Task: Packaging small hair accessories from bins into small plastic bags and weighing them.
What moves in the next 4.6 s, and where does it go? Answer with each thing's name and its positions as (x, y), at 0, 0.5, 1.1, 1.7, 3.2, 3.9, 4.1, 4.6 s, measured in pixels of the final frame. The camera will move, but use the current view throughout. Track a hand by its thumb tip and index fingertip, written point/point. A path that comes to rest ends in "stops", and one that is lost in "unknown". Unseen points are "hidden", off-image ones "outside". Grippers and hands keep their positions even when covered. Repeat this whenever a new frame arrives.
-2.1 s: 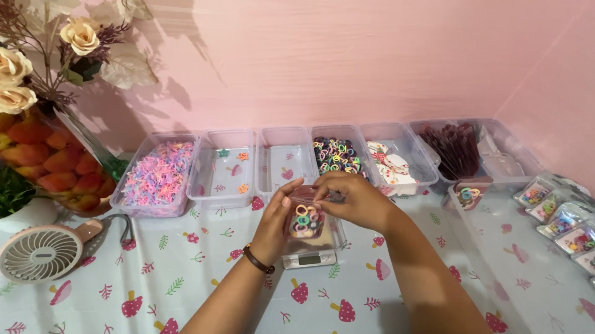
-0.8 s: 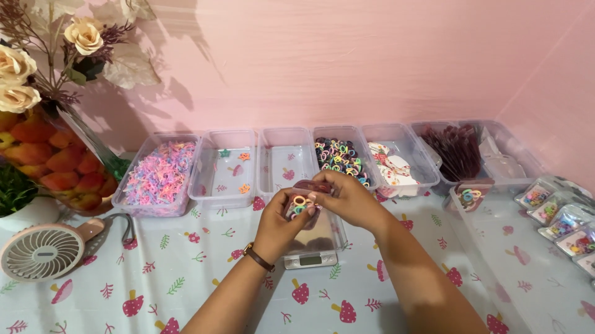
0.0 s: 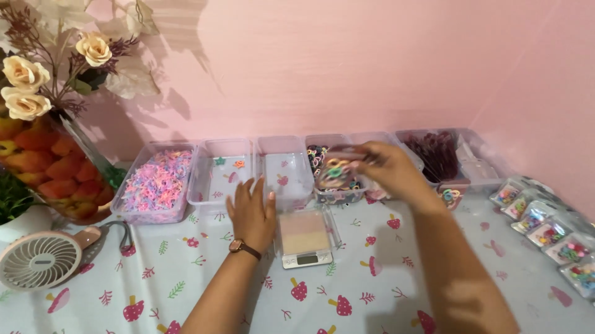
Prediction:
pink pouch prefilled with hair ties: (337, 170) (475, 179) (462, 203) (454, 199) stops
pink holographic zip pouch: hidden hidden hidden hidden hidden (377, 118) (313, 169) (295, 213)
left hand: (271, 194)/(264, 180) (271, 203)/(265, 191) (265, 203)/(263, 194) (266, 203)/(262, 194) (266, 206)/(262, 197) (267, 202)/(260, 189) (277, 198)/(286, 177) (285, 225)/(295, 180)
right hand: (354, 172)/(353, 156) (492, 179)/(490, 177) (466, 207)/(462, 198) (450, 214)/(460, 203) (444, 156)/(452, 154) (389, 137)/(393, 132) (330, 185)/(331, 175) (309, 221)/(307, 212)

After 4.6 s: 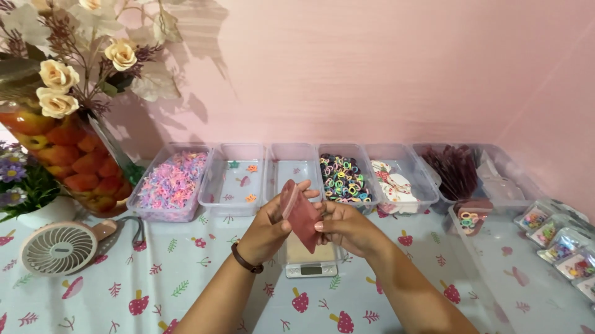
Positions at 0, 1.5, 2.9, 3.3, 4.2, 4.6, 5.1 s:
floral thank-you card: hidden hidden (334, 189) (340, 186) (354, 181) (348, 193) (353, 178)
left hand: (289, 226)/(304, 183) (292, 207)/(319, 208) (280, 195)/(307, 197) (278, 199)/(305, 199) (287, 201)/(311, 201) (284, 202)/(311, 201) (289, 204)/(316, 205)
right hand: (316, 225)/(314, 215) (400, 184)/(392, 185) (349, 192)/(342, 185) (329, 192)/(335, 185) (351, 193)/(354, 182) (349, 200)/(349, 194) (352, 185)/(361, 160)

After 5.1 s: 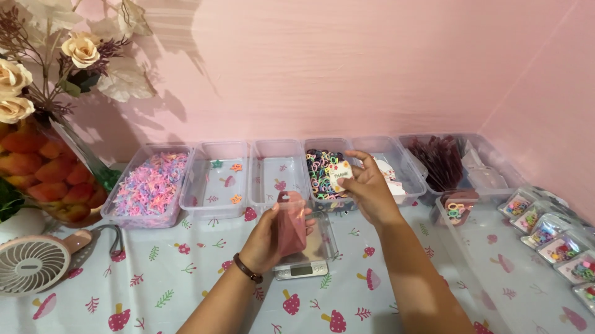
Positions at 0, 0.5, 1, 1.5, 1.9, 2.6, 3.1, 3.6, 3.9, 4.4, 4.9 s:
pink holographic zip pouch: (291, 225) (300, 233) (296, 237) (299, 234) (299, 233) (290, 226) (287, 223) stops
floral thank-you card: (340, 174) (306, 204) (303, 216) (300, 229) (299, 235) (289, 231) (286, 228) stops
left hand: (276, 204)/(303, 203) (291, 214)/(319, 215) (291, 213)/(319, 224) (292, 216)/(318, 221) (287, 212)/(315, 217) (275, 207)/(309, 206) (271, 205)/(306, 206) (271, 204)/(305, 206) stops
right hand: (340, 181)/(347, 155) (312, 197)/(310, 189) (306, 212)/(301, 206) (318, 216)/(308, 217) (317, 224)/(305, 223) (346, 186)/(338, 185) (330, 187)/(324, 181) (337, 174)/(329, 170) (339, 174)/(331, 171) (327, 177)/(323, 175) (329, 182)/(323, 175)

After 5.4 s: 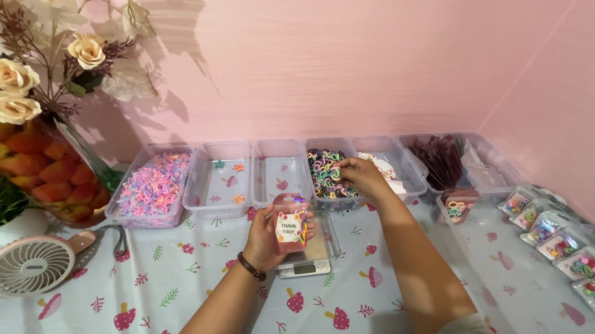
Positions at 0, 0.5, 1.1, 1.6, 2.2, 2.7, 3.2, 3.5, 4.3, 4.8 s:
pink holographic zip pouch: (289, 224) (301, 229) (299, 228) (300, 226) (297, 224) (298, 230) (299, 236) (300, 228) (302, 237) (301, 236)
floral thank-you card: (288, 228) (298, 240) (295, 237) (296, 235) (295, 235) (296, 239) (296, 244) (297, 239) (297, 246) (297, 247)
bunch of green and pastel hair ties: (337, 173) (312, 199) (307, 216) (302, 225) (294, 232) (296, 237) (297, 242) (299, 237) (298, 244) (299, 246)
left hand: (274, 205)/(307, 205) (295, 212)/(317, 215) (297, 209)/(314, 215) (300, 210)/(310, 217) (287, 203)/(311, 207) (287, 204)/(311, 215) (290, 214)/(313, 222) (286, 208)/(314, 219) (293, 211)/(322, 226) (299, 214)/(323, 225)
right hand: (338, 173)/(335, 166) (316, 195)/(310, 193) (324, 209)/(301, 209) (318, 219)/(303, 226) (321, 218)/(302, 203) (314, 227)/(296, 205) (310, 234)/(293, 214) (312, 215)/(307, 199) (321, 198)/(304, 219) (311, 209)/(294, 212)

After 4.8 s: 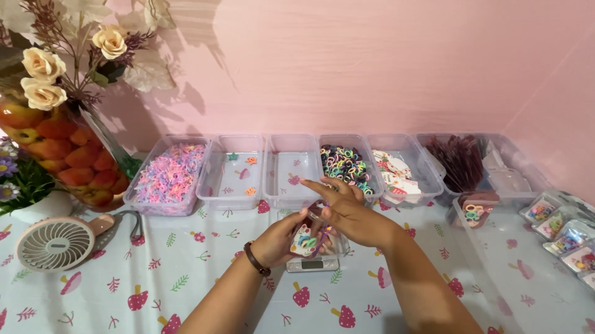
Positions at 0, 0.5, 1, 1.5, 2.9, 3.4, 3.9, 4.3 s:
pink holographic zip pouch: (310, 232) (308, 229) (309, 228) (293, 215) stops
floral thank-you card: (305, 242) (304, 238) (305, 237) (292, 225) stops
bunch of green and pastel hair ties: (308, 242) (308, 238) (310, 237) (296, 222) (291, 221) (294, 223) stops
small bunch of blue and green hair ties: hidden hidden hidden hidden (351, 166) (362, 171) hidden hidden
left hand: (308, 209)/(332, 222) (303, 206)/(329, 217) (302, 206)/(332, 217) (272, 195)/(310, 192) (267, 194)/(304, 193) (271, 195)/(308, 195) stops
right hand: (320, 205)/(303, 208) (329, 201)/(297, 198) (331, 196)/(309, 215) (365, 163)/(360, 159) (350, 173)/(350, 160) (363, 176)/(354, 159) (368, 169)/(365, 156) (370, 165)/(367, 154)

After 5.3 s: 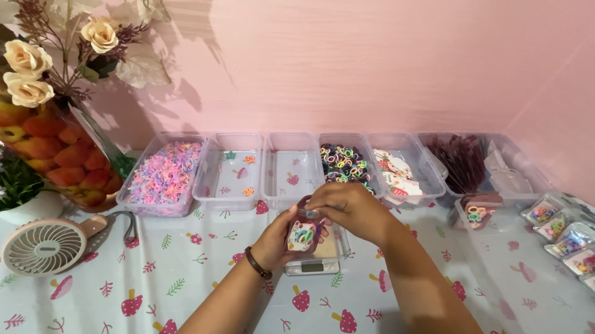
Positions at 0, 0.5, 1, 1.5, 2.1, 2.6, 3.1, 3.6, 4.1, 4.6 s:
pink holographic zip pouch: (303, 228) (304, 229) (297, 218) (295, 219) (293, 216) (293, 217) (295, 216) (295, 216) (297, 219) (305, 225)
floral thank-you card: (300, 237) (302, 238) (295, 229) (294, 229) (291, 227) (293, 228) (293, 227) (294, 228) (294, 231) (302, 235)
bunch of green and pastel hair ties: (305, 236) (307, 235) (299, 225) (298, 225) (296, 222) (298, 224) (298, 222) (298, 224) (299, 227) (306, 232)
small bunch of blue and green hair ties: (299, 233) (300, 232) (292, 225) (291, 225) (289, 223) (289, 223) (291, 222) (290, 223) (292, 226) (299, 231)
small bunch of dark hair ties: hidden hidden hidden hidden hidden hidden hidden (351, 165) (344, 173) (311, 204)
left hand: (295, 207)/(322, 218) (295, 208)/(315, 216) (282, 196)/(313, 198) (280, 199)/(311, 198) (276, 195)/(310, 196) (278, 196)/(311, 197) (278, 194)/(312, 196) (278, 195)/(312, 196) (280, 199)/(312, 196) (290, 203)/(320, 207)
right hand: (315, 210)/(307, 211) (323, 223)/(296, 191) (363, 173)/(345, 144) (356, 170)/(326, 163) (354, 175)/(338, 177) (354, 177)/(344, 181) (342, 171)/(338, 170) (354, 165)/(351, 161) (341, 174)/(342, 164) (311, 202)/(309, 203)

